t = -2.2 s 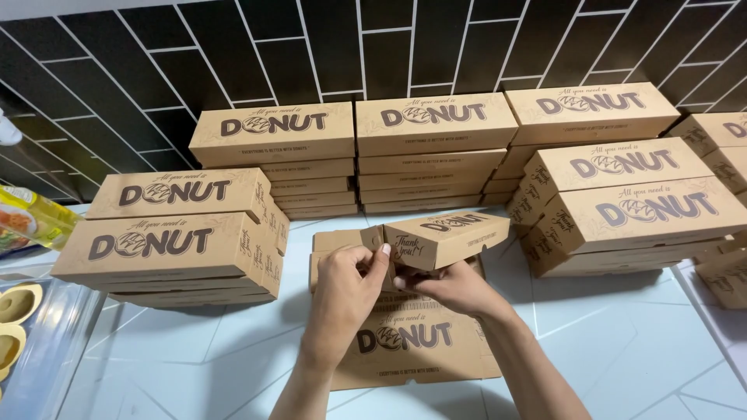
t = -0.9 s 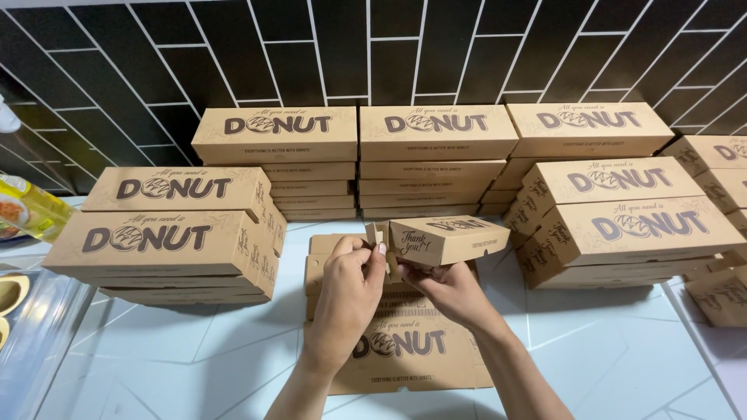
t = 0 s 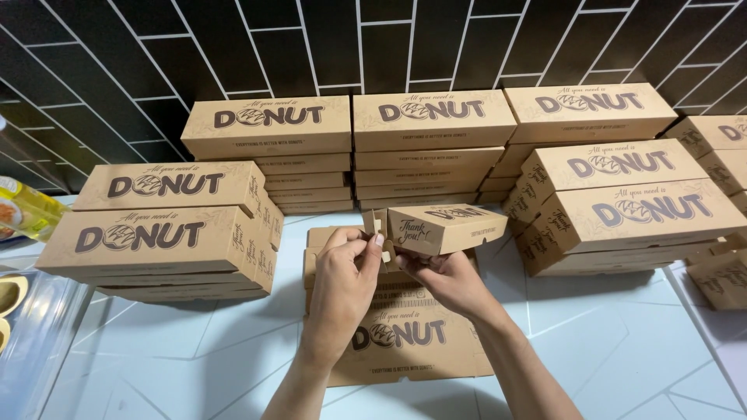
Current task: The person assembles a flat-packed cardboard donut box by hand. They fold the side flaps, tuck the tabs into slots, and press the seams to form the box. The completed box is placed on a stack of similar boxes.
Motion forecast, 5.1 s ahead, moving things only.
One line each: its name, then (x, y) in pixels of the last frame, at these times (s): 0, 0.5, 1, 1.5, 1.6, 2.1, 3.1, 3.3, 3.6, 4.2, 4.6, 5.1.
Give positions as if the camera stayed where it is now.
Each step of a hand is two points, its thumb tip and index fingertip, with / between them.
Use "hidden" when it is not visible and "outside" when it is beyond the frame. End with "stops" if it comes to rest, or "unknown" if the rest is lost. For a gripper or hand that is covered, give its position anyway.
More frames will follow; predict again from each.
left hand: (374, 235)/(381, 265) (390, 255)/(385, 263) (393, 251)/(388, 261) (392, 254)/(385, 264) (394, 252)/(387, 261) (400, 266)/(403, 265) (399, 263)/(399, 264) (397, 264)/(399, 264) (406, 267)/(398, 263) (391, 257)/(385, 258) (390, 256)/(385, 258) (394, 259)/(389, 252)
right hand: (401, 259)/(388, 242) (400, 259)/(390, 238) (403, 260)/(391, 241) (404, 263)/(394, 245) (406, 264)/(396, 246) (406, 260)/(408, 243) (410, 260)/(406, 245) (417, 260)/(411, 240) (415, 260)/(409, 244) (405, 264)/(404, 246) stops

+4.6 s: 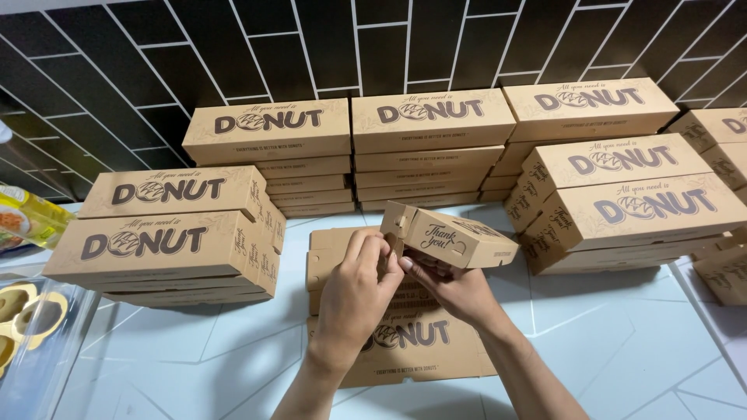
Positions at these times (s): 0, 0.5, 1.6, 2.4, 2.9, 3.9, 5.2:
folded cardboard donut box: (449, 237) (450, 237) (450, 236) (452, 242) (454, 242) (421, 233) (396, 238)
left hand: (389, 256)/(383, 259) (392, 259)/(387, 253) (395, 272)/(394, 252) (399, 271)/(396, 251) (398, 270)/(402, 254) (343, 256)/(339, 222) (320, 250)/(321, 235)
right hand: (404, 263)/(406, 243) (404, 263)/(403, 246) (406, 261)/(406, 242) (405, 260)/(410, 249) (401, 254)/(404, 243) (428, 266)/(428, 253) (461, 242)/(457, 209)

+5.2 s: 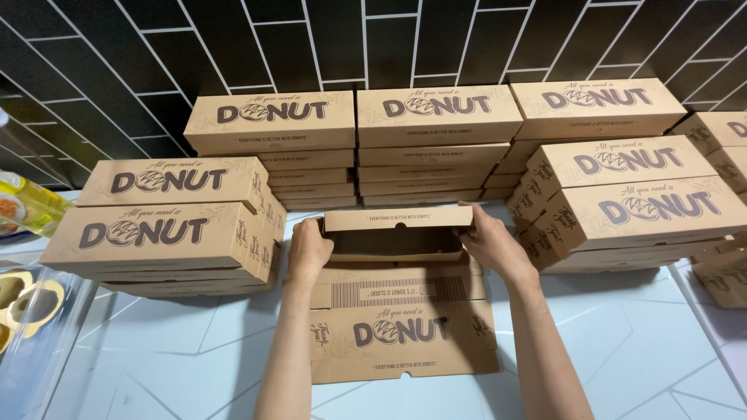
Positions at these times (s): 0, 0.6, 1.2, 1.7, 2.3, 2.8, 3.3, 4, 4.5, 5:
folded cardboard donut box: (398, 234) (403, 231) (403, 238) (401, 240) (402, 230) (402, 229) (404, 228) (402, 218) (402, 214) (400, 243)
left hand: (321, 244)/(322, 229) (326, 239)/(330, 215) (346, 242)/(334, 223) (342, 251)/(332, 223) (335, 240)/(336, 212) (334, 231)/(335, 209) (332, 250)/(340, 219) (345, 222)/(335, 198) (359, 229)/(348, 198) (377, 271)/(361, 231)
right hand: (463, 240)/(459, 207) (473, 231)/(467, 202) (454, 257)/(460, 207) (455, 266)/(459, 210) (458, 229)/(465, 205) (454, 235)/(460, 207) (458, 229)/(463, 204) (448, 240)/(465, 200) (455, 229)/(466, 191) (435, 267)/(443, 231)

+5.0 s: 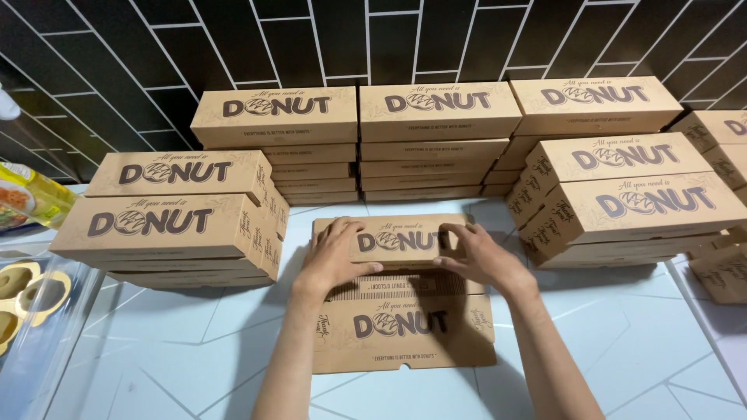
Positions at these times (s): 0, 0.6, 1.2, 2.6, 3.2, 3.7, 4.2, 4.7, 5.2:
folded cardboard donut box: (403, 243) (404, 244) (403, 241) (399, 247) (313, 227) (118, 164) (152, 164) stops
left hand: (379, 270)/(363, 231) (353, 257)/(345, 231) (350, 255)/(335, 252) (396, 274)/(382, 309) (306, 247)/(289, 232) (102, 178)/(88, 199) (132, 179)/(40, 189) (179, 186)/(156, 190) (386, 349)/(376, 300)
right hand: (437, 267)/(446, 231) (449, 265)/(455, 233) (444, 260)/(470, 227) (462, 261)/(467, 237) (493, 264)/(483, 242) (498, 281)/(491, 252) stops

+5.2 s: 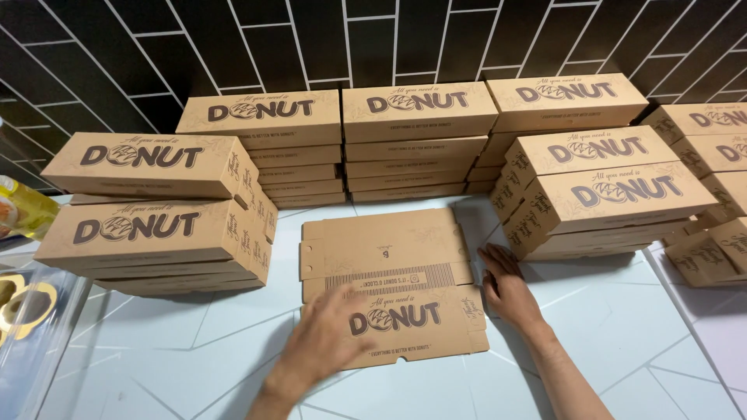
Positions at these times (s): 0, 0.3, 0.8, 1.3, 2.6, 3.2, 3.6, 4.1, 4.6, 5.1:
flat cardboard donut box blank: (390, 282) (390, 282) (390, 283) (394, 280) (384, 265) (394, 281) (396, 285) (397, 284) (395, 285) (392, 289)
left hand: (380, 344)/(369, 297) (387, 366)/(379, 323) (384, 350)/(381, 326) (348, 365)/(352, 331) (321, 228)/(313, 217) (365, 232)/(358, 200) (380, 245)/(371, 232) (366, 254)/(375, 228) (348, 248)/(328, 227) (368, 259)/(369, 232)
right hand: (489, 276)/(480, 251) (472, 290)/(469, 259) (447, 345)/(438, 315) (504, 323)/(472, 296) (444, 246)/(455, 212) (393, 303)/(394, 267) (389, 301)/(393, 268) (370, 249)/(377, 223) (426, 227)/(454, 212) (388, 252)/(391, 227)

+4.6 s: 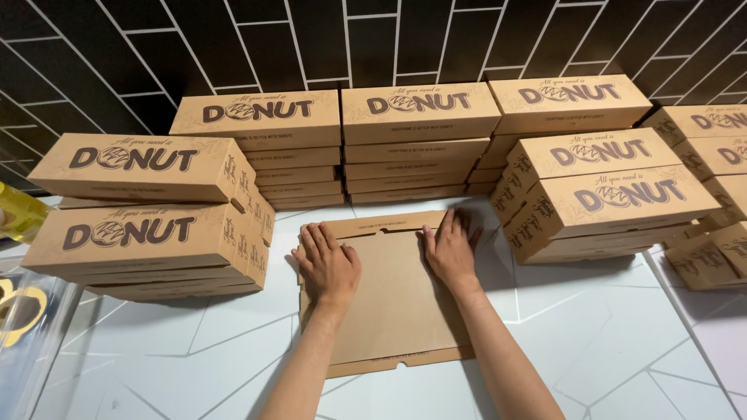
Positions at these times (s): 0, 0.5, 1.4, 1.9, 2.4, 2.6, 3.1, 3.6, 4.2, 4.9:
left hand: (344, 248)/(323, 227) (364, 260)/(365, 232) (348, 254)/(340, 230) (372, 267)/(376, 239) (348, 256)/(331, 231) (374, 269)/(377, 240) (347, 250)/(327, 230) (346, 251)/(333, 230) (360, 256)/(359, 231) (363, 257)/(362, 232)
right hand: (423, 227)/(451, 211) (384, 252)/(387, 227) (404, 238)/(415, 218) (377, 267)/(379, 237) (407, 238)/(422, 220) (387, 257)/(380, 237) (415, 246)/(430, 219) (408, 236)/(424, 217) (391, 246)/(397, 224) (388, 249)/(392, 227)

